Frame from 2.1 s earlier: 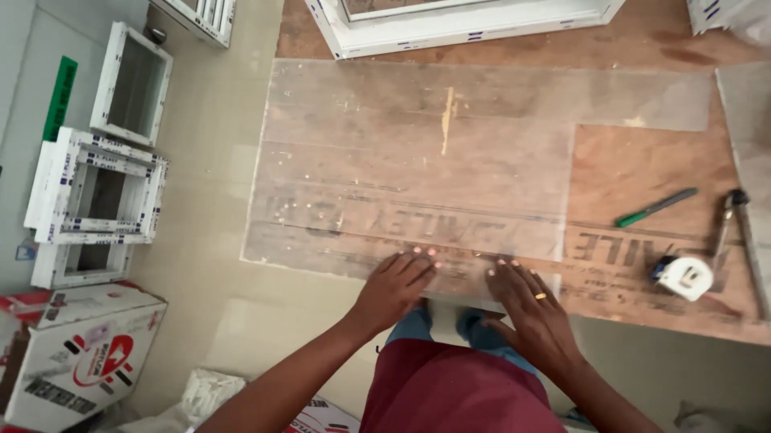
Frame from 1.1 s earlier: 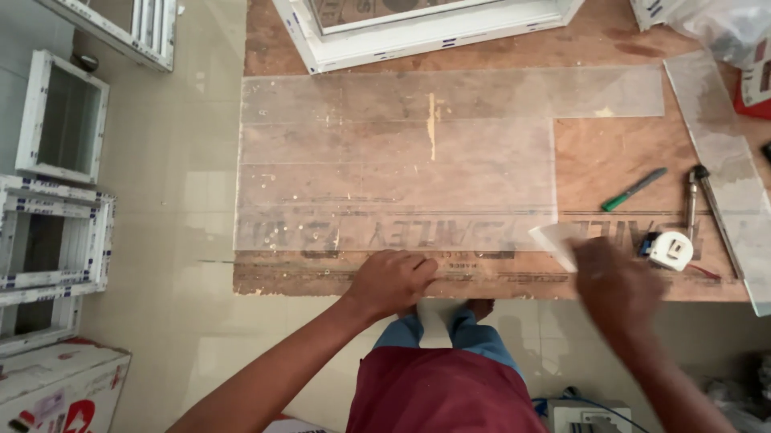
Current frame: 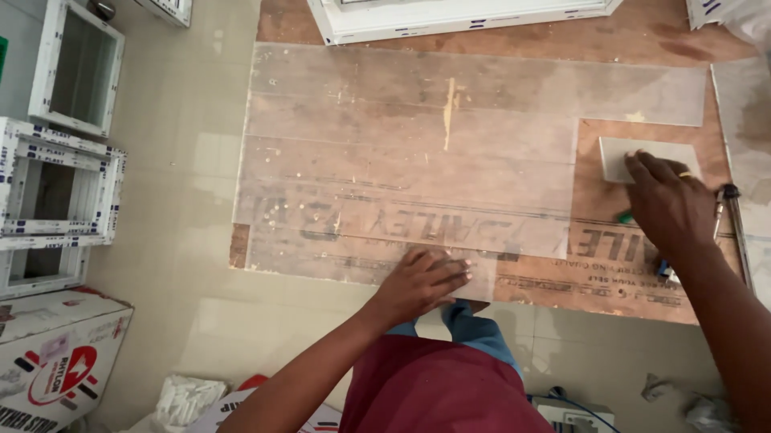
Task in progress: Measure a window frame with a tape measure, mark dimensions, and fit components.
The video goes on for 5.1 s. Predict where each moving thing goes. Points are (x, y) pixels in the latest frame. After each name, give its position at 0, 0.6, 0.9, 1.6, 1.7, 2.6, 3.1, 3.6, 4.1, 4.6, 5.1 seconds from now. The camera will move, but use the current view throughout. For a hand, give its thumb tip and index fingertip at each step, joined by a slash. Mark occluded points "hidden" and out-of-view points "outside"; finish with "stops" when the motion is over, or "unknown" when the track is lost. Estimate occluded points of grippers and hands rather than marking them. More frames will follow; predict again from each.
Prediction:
long frosted glass strip: (371, 262) (353, 252) (352, 257) (439, 53) outside outside outside outside outside outside outside
small rectangular glass offcut: (648, 161) (619, 150) stops
left hand: (450, 304)/(468, 278) (356, 290)/(365, 251) (331, 277)/(346, 252) (386, 55)/(399, 33) outside outside outside outside outside outside (416, 17)/outside
right hand: (634, 180)/(633, 161) (461, 312)/(461, 274) (448, 295)/(433, 269) (608, 71)/(593, 70) outside/(608, 6) outside outside outside outside outside outside

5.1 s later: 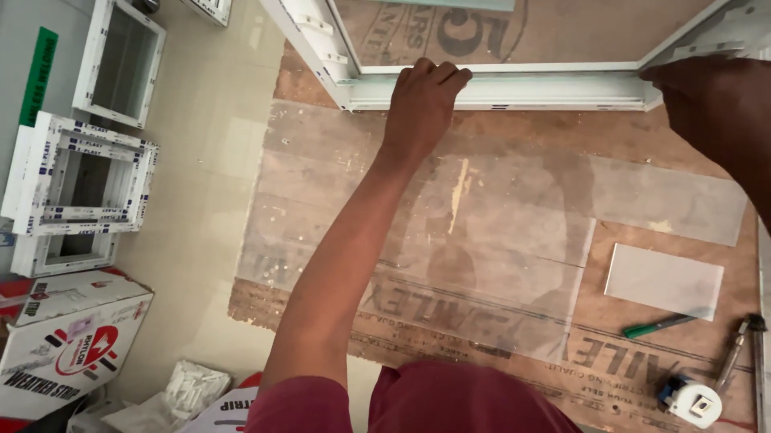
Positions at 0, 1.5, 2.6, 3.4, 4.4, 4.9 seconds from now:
long frosted glass strip: (504, 81) (505, 81) (502, 71) (506, 70) (505, 73) (476, 92)
left hand: (449, 94)/(467, 74) (341, 84)/(346, 77) (339, 84)/(348, 66) (342, 80)/(350, 64) (342, 84)/(352, 73) (348, 103)/(353, 82)
right hand: (660, 73)/(652, 73) (696, 81)/(677, 72) (694, 83)/(674, 78) (695, 86)/(674, 76) (689, 92)/(673, 88) (680, 131)/(673, 114)

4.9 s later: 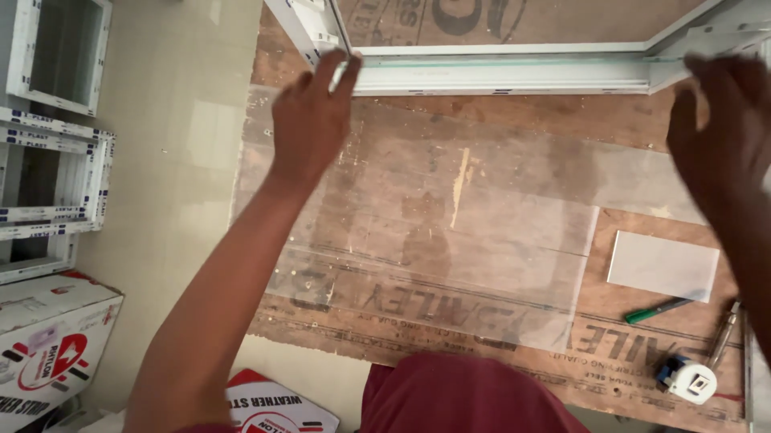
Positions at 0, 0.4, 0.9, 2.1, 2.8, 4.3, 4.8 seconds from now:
long frosted glass strip: (361, 286) (359, 281) (346, 285) (334, 283) (350, 287) (419, 160) (508, 23)
small rectangular glass offcut: hidden (534, 312) (498, 364) (496, 380) (667, 336) (699, 261) (699, 261)
left hand: (343, 90)/(348, 66) (432, 326)/(442, 295) (416, 377)/(438, 323) (448, 355)/(449, 323) (435, 339)/(425, 322) (451, 206)/(443, 186) (427, 9)/(374, 37)
right hand: (694, 112)/(689, 95) (535, 351)/(550, 305) (493, 391)/(515, 344) (507, 374)/(519, 372) (652, 323)/(647, 307) (563, 168)/(547, 166) (688, 42)/(686, 34)

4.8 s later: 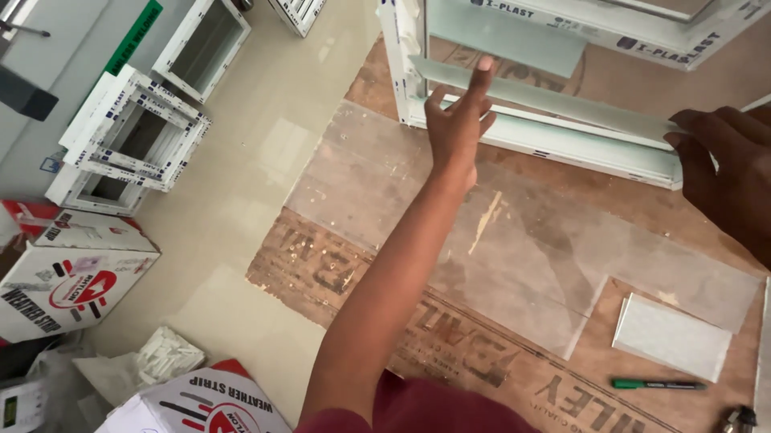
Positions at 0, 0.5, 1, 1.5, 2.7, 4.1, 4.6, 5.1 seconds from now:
long frosted glass strip: (548, 101) (545, 100) (545, 102) (557, 114) (560, 128) (581, 128) (576, 125) (572, 124)
left hand: (491, 70)/(445, 90) (487, 70)/(436, 86) (483, 75)/(434, 89) (456, 91)/(415, 97) (465, 94)/(422, 102) (444, 110)/(442, 82) (400, 97)/(410, 93) (394, 91)/(404, 88)
right hand: (677, 132)/(675, 126) (678, 125)/(679, 119) (674, 125)/(674, 122) (664, 121)/(655, 121) (644, 138)/(638, 134) (656, 144)/(651, 132) outside/(762, 147) outside/(759, 148)

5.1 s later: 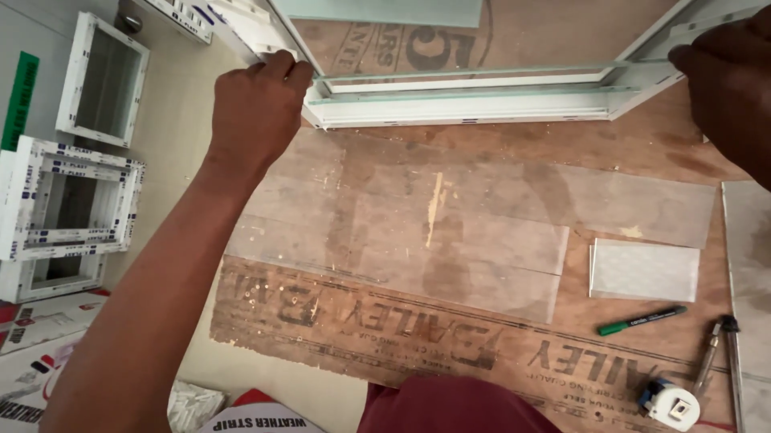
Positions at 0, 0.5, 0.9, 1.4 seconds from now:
long frosted glass strip: (390, 265) (390, 265) (390, 265) (381, 307)
left hand: (286, 89)/(296, 82) (280, 96)/(291, 93) (360, 222)/(368, 199) (396, 392)/(406, 303)
right hand: (701, 75)/(681, 56) (676, 81)/(668, 70) (505, 331)/(511, 282) (476, 412)/(491, 347)

